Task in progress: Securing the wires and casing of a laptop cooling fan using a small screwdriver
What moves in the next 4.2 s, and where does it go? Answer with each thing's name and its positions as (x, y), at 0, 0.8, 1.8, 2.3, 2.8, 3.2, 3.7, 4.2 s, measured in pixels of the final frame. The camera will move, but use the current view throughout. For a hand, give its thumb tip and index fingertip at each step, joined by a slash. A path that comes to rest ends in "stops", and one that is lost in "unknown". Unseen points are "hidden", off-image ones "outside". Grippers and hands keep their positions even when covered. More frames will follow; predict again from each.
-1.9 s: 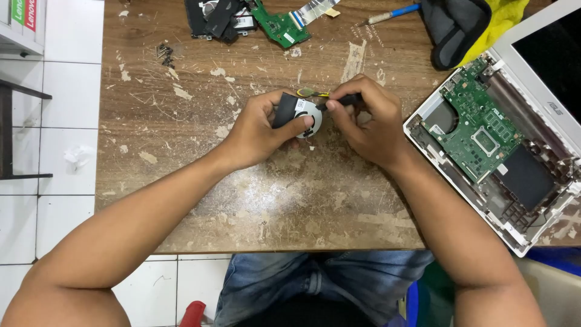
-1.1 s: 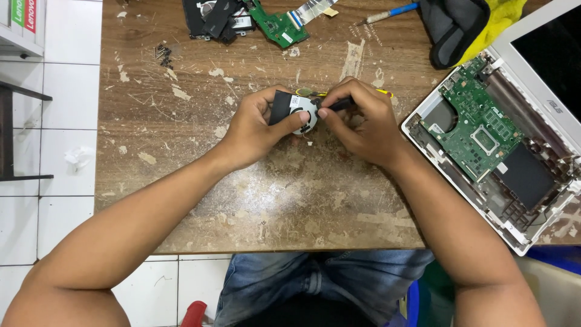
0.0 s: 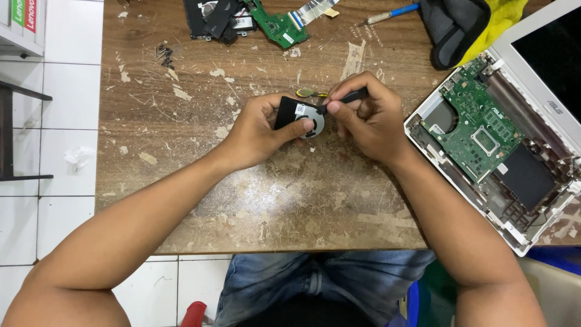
black and silver laptop cooling fan: (300, 116) (297, 112) (301, 118) (292, 105) (298, 116) (298, 117) (297, 115) (304, 117)
small black hand tool: (350, 97) (350, 97) (353, 96) (346, 104) (353, 96) (353, 98) (347, 106) (342, 106)
left hand: (310, 124)/(310, 117) (309, 117)/(306, 111) (314, 128)/(311, 123) (306, 110)/(299, 115) (311, 122)/(307, 117) (311, 123)/(305, 121) (310, 121)/(308, 116) (304, 118)/(318, 100)
right hand: (334, 104)/(338, 99) (333, 104)/(338, 99) (337, 101)/(342, 94) (325, 113)/(331, 106) (335, 98)/(343, 95) (332, 96)/(338, 96) (327, 101)/(330, 99) (322, 105)/(325, 102)

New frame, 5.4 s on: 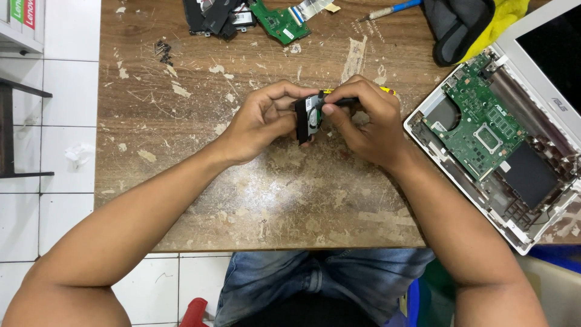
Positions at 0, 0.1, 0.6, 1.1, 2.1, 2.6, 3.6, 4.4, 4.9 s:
black and silver laptop cooling fan: (309, 118) (308, 118) (312, 121) (312, 118) (311, 117) (310, 115) (305, 102) stops
small black hand tool: (344, 102) (344, 103) (348, 97) (351, 94) (350, 97) (346, 96) (338, 118) (342, 115) (342, 114)
left hand: (303, 122)/(319, 92) (302, 123)/(320, 94) (303, 125)/(318, 101) (305, 120)/(316, 94) (305, 120)/(316, 92) (305, 119)/(316, 89) (301, 107)/(305, 78) stops
right hand: (325, 104)/(327, 100) (325, 104)/(328, 101) (332, 98)/(328, 95) (336, 95)/(333, 91) (332, 96)/(330, 93) (330, 97)/(325, 95) (316, 118)/(314, 118) stops

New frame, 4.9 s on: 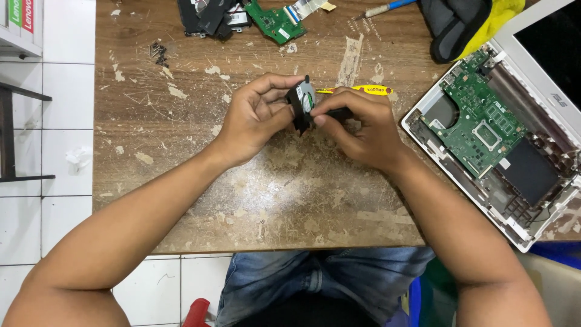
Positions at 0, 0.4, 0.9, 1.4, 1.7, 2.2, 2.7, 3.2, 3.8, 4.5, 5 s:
black and silver laptop cooling fan: (301, 104) (309, 122) (305, 111) (306, 119) (300, 105) (309, 125) (305, 115) (305, 114) (305, 116) (304, 112) (308, 123)
small black hand tool: (338, 114) (345, 105) (337, 116) (342, 110) (334, 120) (347, 107) (344, 95) (341, 108) (340, 114) (339, 118) (344, 110)
left hand: (298, 110)/(302, 77) (300, 130)/(314, 99) (299, 120)/(309, 88) (300, 125)/(313, 95) (296, 109)/(303, 78) (297, 136)/(313, 109) (297, 123)/(310, 91) (297, 121)/(308, 89) (298, 123)/(311, 90) (300, 120)/(309, 89) (299, 130)/(315, 100)
right hand: (315, 119)/(311, 118) (325, 105)/(323, 102) (314, 115)/(312, 115) (319, 108)/(317, 105) (312, 121)/(308, 120) (323, 105)/(319, 101) (326, 95)/(323, 93) (321, 113)/(317, 111) (317, 114)/(314, 113) (314, 121)/(310, 120) (319, 108)/(316, 106)

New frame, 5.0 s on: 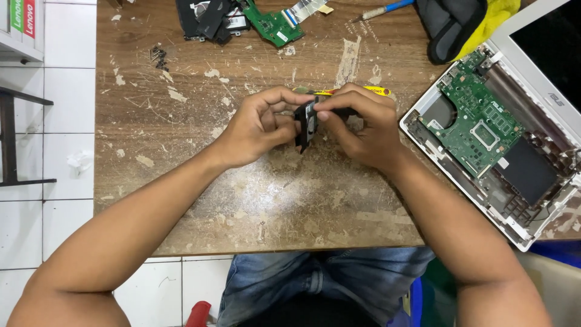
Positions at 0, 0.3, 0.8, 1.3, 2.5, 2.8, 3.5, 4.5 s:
black and silver laptop cooling fan: (307, 124) (304, 118) (304, 115) (300, 107) (297, 104) (299, 104) (297, 103) (304, 117)
small black hand tool: (342, 112) (340, 115) (337, 116) (335, 121) (335, 118) (338, 101) stops
left hand: (298, 131)/(313, 101) (299, 124)/(311, 94) (302, 123)/(310, 91) (294, 109)/(298, 78) (294, 117)/(295, 75) (293, 117)/(296, 75) (291, 117)/(296, 75) (300, 125)/(310, 89)
right hand: (317, 109)/(315, 107) (315, 113)/(311, 110) (314, 116)/(310, 116) (310, 121)/(307, 123) (309, 118)/(307, 118) (320, 104)/(317, 105) (318, 104)/(316, 104) (322, 104)/(317, 100)

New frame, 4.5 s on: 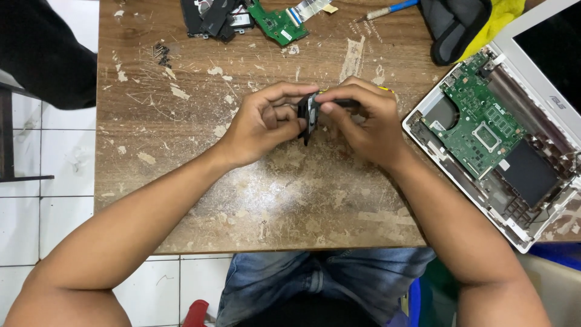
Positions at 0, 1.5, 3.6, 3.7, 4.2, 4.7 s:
black and silver laptop cooling fan: (308, 116) (306, 112) (306, 113) (306, 111) (304, 105) (300, 107)
left hand: (304, 124)/(314, 88) (303, 114)/(315, 84) outside outside (321, 141)/(312, 73) (310, 110)/(315, 92)
right hand: (326, 103)/(321, 99) (316, 111)/(311, 107) (323, 106)/(313, 100) (323, 106)/(314, 96) (324, 103)/(318, 89) (323, 105)/(317, 97)

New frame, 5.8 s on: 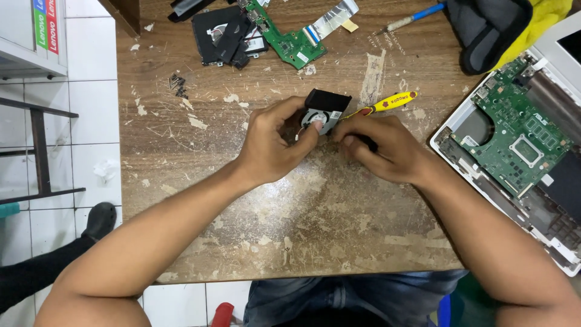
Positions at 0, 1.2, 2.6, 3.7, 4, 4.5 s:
black and silver laptop cooling fan: (323, 112) (329, 113) (331, 114) (331, 120) (330, 120) (331, 125)
left hand: (319, 124)/(323, 113) (323, 126)/(324, 116) (319, 124)/(325, 111) (319, 128)/(321, 111) (319, 129)/(321, 112) (314, 144)/(324, 115)
right hand: (348, 140)/(331, 139) (341, 130)/(327, 125) (341, 126)/(328, 123) (336, 140)/(324, 142) (340, 132)/(328, 130) (344, 130)/(332, 127)

